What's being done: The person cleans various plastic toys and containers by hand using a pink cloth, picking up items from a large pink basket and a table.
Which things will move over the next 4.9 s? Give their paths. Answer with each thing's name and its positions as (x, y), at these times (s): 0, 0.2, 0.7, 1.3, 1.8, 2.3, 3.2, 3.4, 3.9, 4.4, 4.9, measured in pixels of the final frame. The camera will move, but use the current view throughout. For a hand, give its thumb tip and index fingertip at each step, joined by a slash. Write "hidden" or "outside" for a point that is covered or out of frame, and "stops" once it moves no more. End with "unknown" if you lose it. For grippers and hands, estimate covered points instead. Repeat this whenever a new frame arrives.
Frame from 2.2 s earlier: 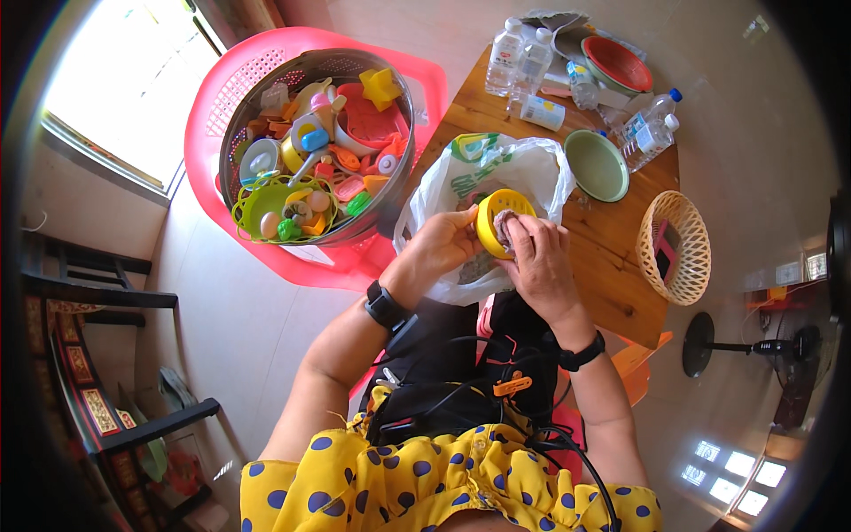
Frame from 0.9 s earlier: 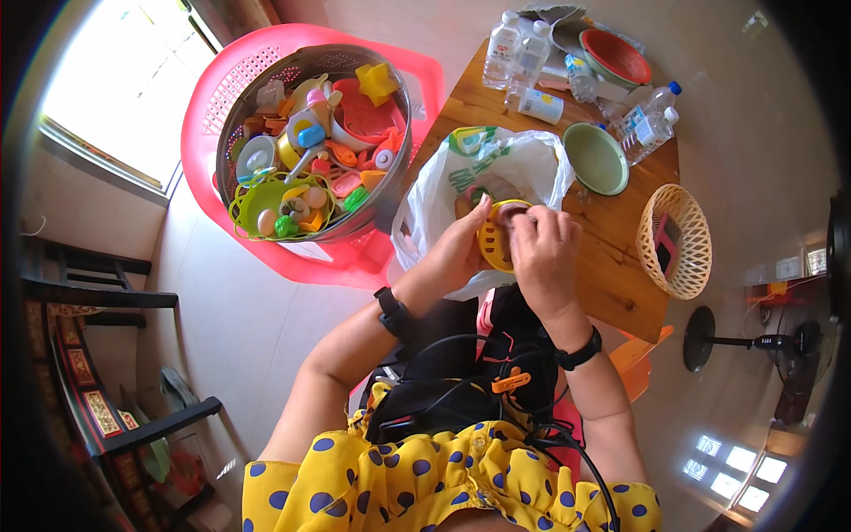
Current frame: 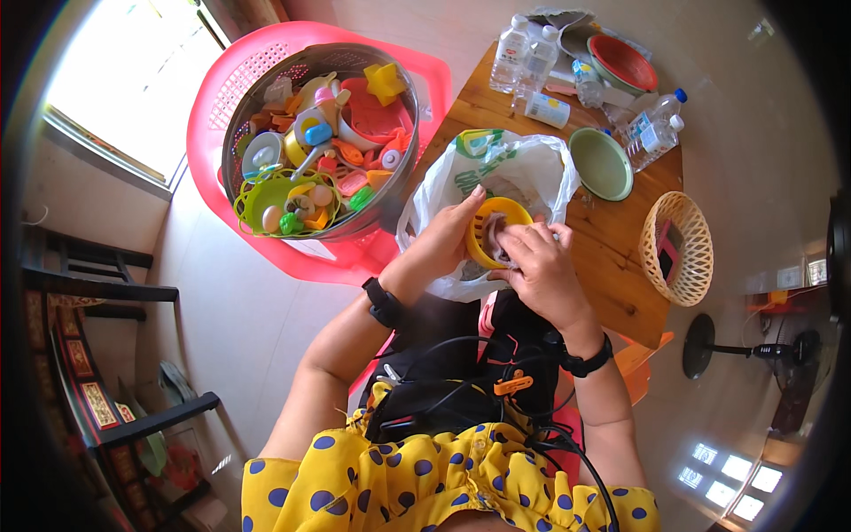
yellow slotted toy strainer: (499, 231) (499, 233) (517, 236) (491, 213) (498, 235) (505, 228) (493, 206) stops
pink cloth: (496, 235) (526, 249) (555, 253) (536, 229) (497, 207) (518, 218) (521, 248) (525, 246) (526, 242) (542, 221) (533, 226)
small blue toy: (318, 133) (318, 133) (318, 133) (318, 133) (318, 133) (318, 133) (318, 133) (318, 133) (309, 133) (514, 223) (527, 247)
left hand: (478, 188)/(503, 204) (478, 186)/(505, 210) (491, 215)/(511, 211) (466, 178)/(489, 191) (488, 192)/(515, 195) (492, 194)/(513, 201) (403, 158)/(391, 141) (340, 147)/(320, 129) (313, 150)/(304, 138) (509, 221)/(519, 217) (521, 254)/(527, 235)
right hand: (500, 268)/(502, 228) (498, 271)/(509, 246) (570, 215)/(546, 211) (532, 229)/(535, 222) (492, 256)/(506, 204) (507, 258)/(519, 228) (530, 244)/(538, 227) (531, 240)/(536, 227) (522, 239)/(528, 227) (535, 233)/(542, 202) (542, 215)/(532, 220)

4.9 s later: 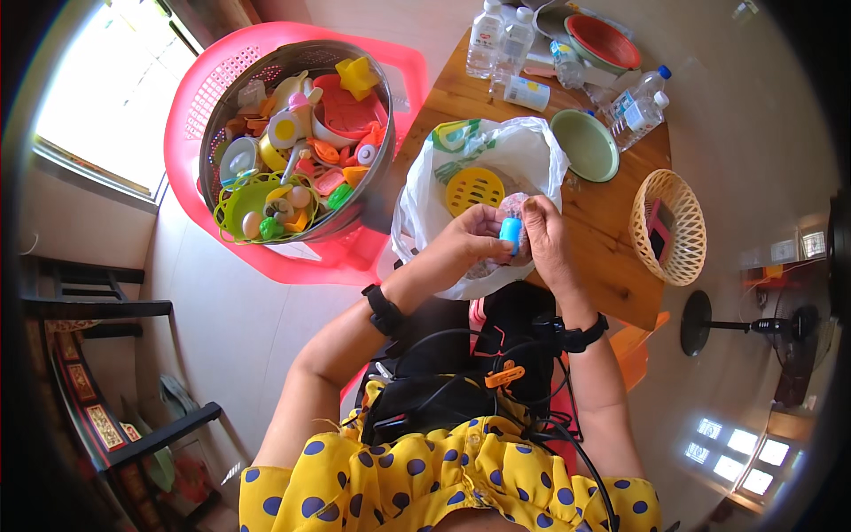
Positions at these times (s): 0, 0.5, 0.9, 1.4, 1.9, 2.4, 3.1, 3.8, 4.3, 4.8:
pink cloth: (517, 213) (487, 217) (514, 211) (483, 212) (528, 217) (523, 221) (497, 210) (526, 224) (517, 229) (507, 206)
small blue toy: (511, 235) (510, 235) (509, 234) (487, 221) (464, 208) stops
small brown and white toy: (366, 153) (366, 153) (366, 153) (366, 153) (366, 153) hidden hidden (509, 233) (499, 221) hidden
left hand: (506, 242)/(511, 222) (488, 208)/(506, 205) (496, 221)/(521, 238) (469, 206)/(495, 210) (481, 182)/(475, 175) (374, 157)/(372, 138) (481, 203)/(504, 205) (492, 218)/(509, 218) (482, 203)/(500, 202) (465, 181)/(513, 201)
right hand: (526, 201)/(516, 206) (480, 239)/(482, 205) (523, 192)/(522, 199) (488, 225)/(490, 201) (545, 197)/(539, 193) (538, 203)/(532, 201) (497, 234)/(499, 214) (520, 216)/(533, 208) (526, 216)/(526, 213) (501, 227)/(494, 199)

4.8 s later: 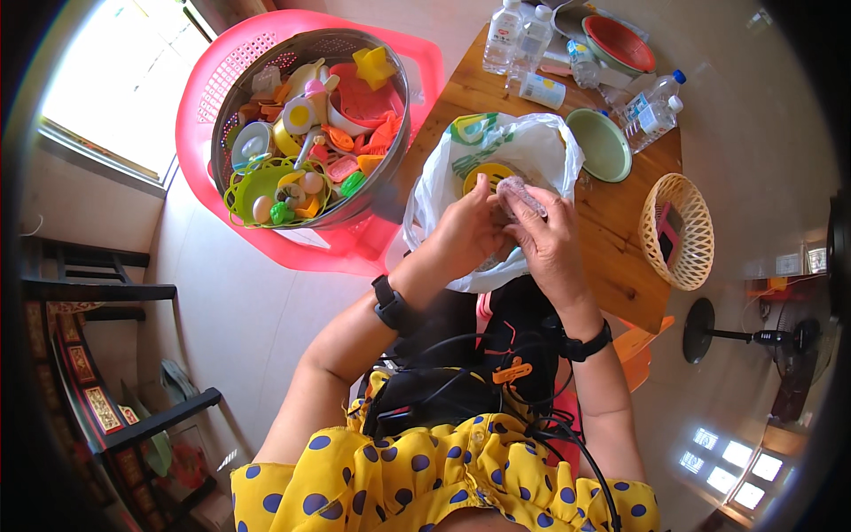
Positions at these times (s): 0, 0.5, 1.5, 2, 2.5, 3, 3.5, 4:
pink cloth: (520, 199) (529, 215) (528, 224) (527, 225) (526, 213) (512, 211) (536, 210) (504, 231)
orange toy carrot: (340, 140) (340, 140) hidden hidden (438, 164) (479, 198) (514, 229) (494, 201)
left hand: (479, 173)/(526, 196) (508, 195)/(533, 207) (365, 147)/(347, 119) (346, 149)/(342, 142) (424, 138)/(436, 145) (490, 181)/(529, 196) (504, 198)/(533, 204) (484, 177)/(516, 183)
right hand: (513, 221)/(508, 193) (535, 192)/(541, 198) (521, 209)/(529, 198) (519, 211)/(526, 201) (522, 206)/(526, 193) (501, 229)/(504, 205) (535, 201)/(549, 192) (504, 248)/(500, 229)

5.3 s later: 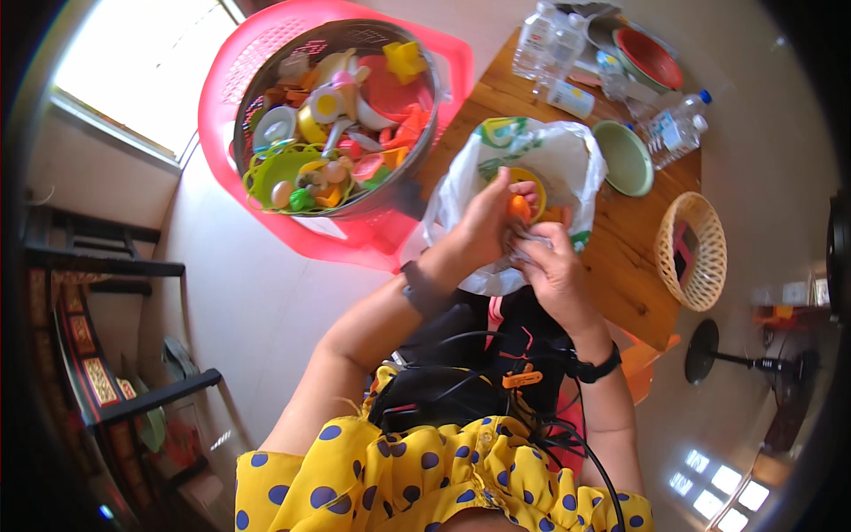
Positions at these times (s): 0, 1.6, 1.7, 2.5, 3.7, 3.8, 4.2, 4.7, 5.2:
pink cloth: (528, 245) (541, 231) (542, 231) (555, 226) (531, 244) (549, 239) (543, 232) (538, 232) (539, 226)
orange toy carrot: (520, 209) (503, 182) stops
small pink toy food piece: (367, 168) (521, 219) (524, 222) (523, 235) (524, 197) (528, 188) stops
green ridged toy vegetable: (376, 178) (376, 178) (376, 178) (376, 178) (376, 178) (376, 178) (376, 178) (428, 187) (485, 199)
left hand: (501, 164)/(537, 188) (519, 210)/(535, 216) (521, 212)/(537, 219) (531, 216)/(549, 209) (522, 184)/(534, 195) (545, 183)/(546, 190) (458, 157)/(452, 142) (386, 181)/(378, 169) (478, 181)/(491, 189)
right hand: (522, 258)/(517, 239) (527, 252)/(534, 230) (530, 249)/(538, 230) (561, 231)/(567, 201) (535, 256)/(532, 239) (553, 245)/(550, 231) (557, 237)/(557, 226) stops

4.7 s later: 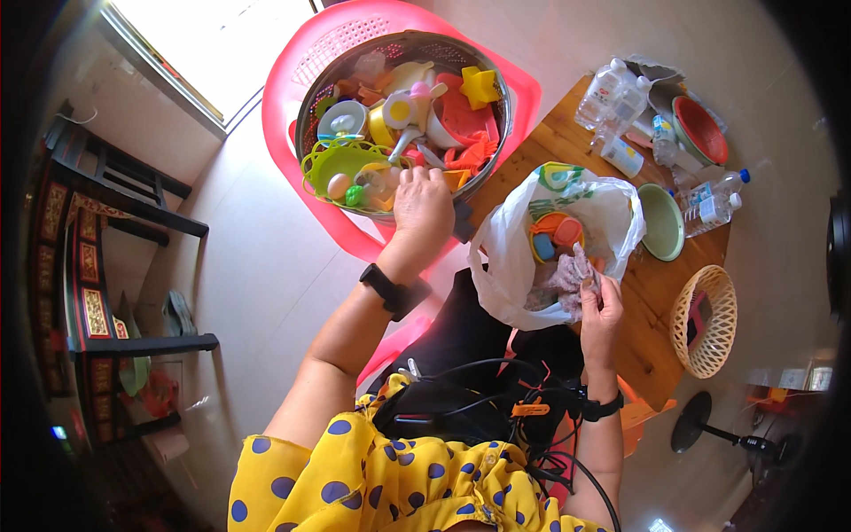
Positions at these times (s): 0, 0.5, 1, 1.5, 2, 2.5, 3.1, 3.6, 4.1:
pink cloth: (573, 277) (577, 271) (593, 273) (581, 268) (589, 272) (591, 260) (558, 267) (597, 263) (591, 264)
green ridged toy vegetable: (485, 212) (534, 235) (581, 298) (561, 279) (575, 293) (574, 277) (571, 252) (568, 231) (562, 239)
left hand: (440, 198)/(434, 184) (533, 218)/(540, 227) (583, 272)/(597, 284) (568, 248)/(584, 262) (572, 272)/(587, 281) (564, 257)/(577, 267) (561, 260)/(575, 269) (587, 234)/(573, 241) (467, 171)/(459, 159)
right hand: (584, 284)/(585, 275) (589, 283)/(592, 272) (597, 270)/(602, 271) (587, 288)/(589, 268) (591, 266)/(595, 265) (605, 270)/(602, 254) (562, 280)/(566, 253) (614, 259)/(602, 258) (605, 265)/(598, 261)

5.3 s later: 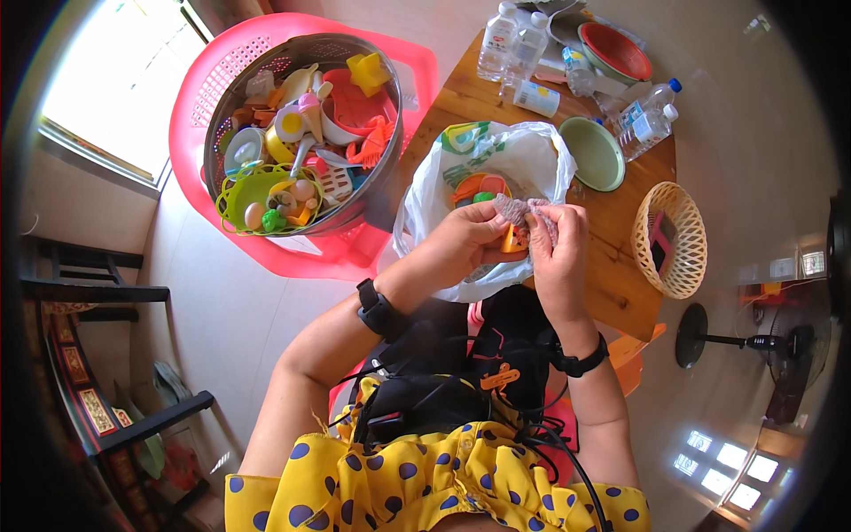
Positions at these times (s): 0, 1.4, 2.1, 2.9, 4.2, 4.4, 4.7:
pink cloth: (524, 214) (503, 227) (530, 220) (532, 204) (527, 228) (528, 230) (518, 212)
orange-yellow toy wedge: (513, 238) (510, 209) (513, 224) (511, 200) (508, 196) (508, 196) hidden
white toy frying pan: (294, 130) (294, 130) (294, 130) hidden (292, 122) (286, 128) (474, 191)
left hand: (507, 214)/(525, 212) (493, 215)/(510, 219) (502, 211)/(514, 217) (509, 202)/(507, 199) (293, 160)/(288, 150) (291, 153)/(284, 129) (423, 186)/(432, 173)
right hand: (531, 221)/(541, 212) (510, 240)/(517, 217) (520, 226)/(529, 220) (541, 206)/(540, 194) (534, 218)/(534, 203) (537, 218)/(536, 202) (515, 220)/(523, 193)

